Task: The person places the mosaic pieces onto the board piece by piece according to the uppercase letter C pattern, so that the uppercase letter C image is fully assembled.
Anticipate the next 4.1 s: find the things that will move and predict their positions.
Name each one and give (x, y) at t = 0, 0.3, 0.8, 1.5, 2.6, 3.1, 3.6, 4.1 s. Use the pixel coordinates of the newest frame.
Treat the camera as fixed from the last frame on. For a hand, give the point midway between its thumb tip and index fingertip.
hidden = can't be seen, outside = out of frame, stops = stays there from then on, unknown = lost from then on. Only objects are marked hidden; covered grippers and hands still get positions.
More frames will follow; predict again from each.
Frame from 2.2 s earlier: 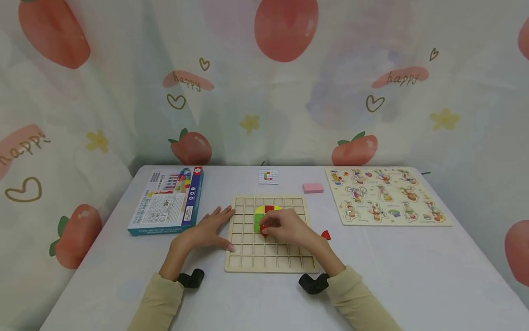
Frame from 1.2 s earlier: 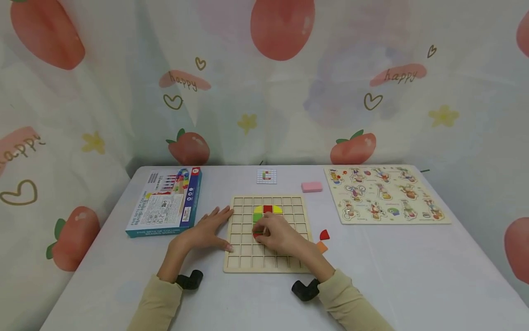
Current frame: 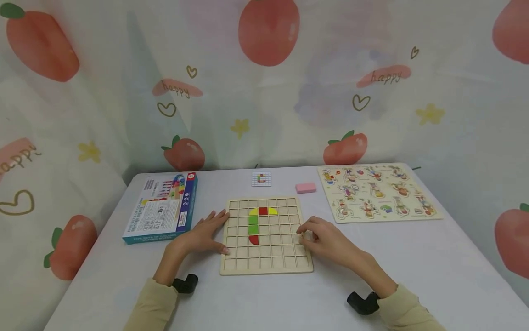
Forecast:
red quarter-circle mosaic piece: (319, 234) (319, 234) (321, 235) (321, 234) (330, 250) (328, 250) (327, 249) hidden
right hand: (308, 238) (319, 238) (325, 238) (326, 237) (335, 253) (334, 252) (330, 250) (324, 247)

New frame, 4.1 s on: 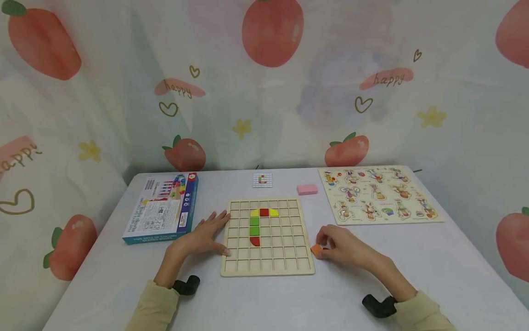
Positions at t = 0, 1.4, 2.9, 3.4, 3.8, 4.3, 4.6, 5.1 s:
orange square mosaic piece: (317, 250) (269, 237) (265, 241) stops
right hand: (325, 249) (279, 237) (300, 241) (332, 246) (342, 253) (341, 255) (340, 254) (333, 253)

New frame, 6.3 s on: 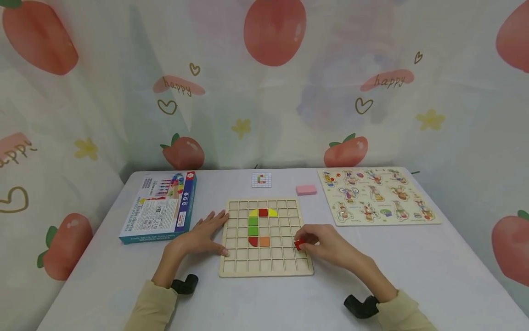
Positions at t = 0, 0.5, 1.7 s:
red quarter-circle mosaic piece: (298, 245) (282, 246) (274, 242)
right hand: (307, 245) (289, 245) (279, 243)

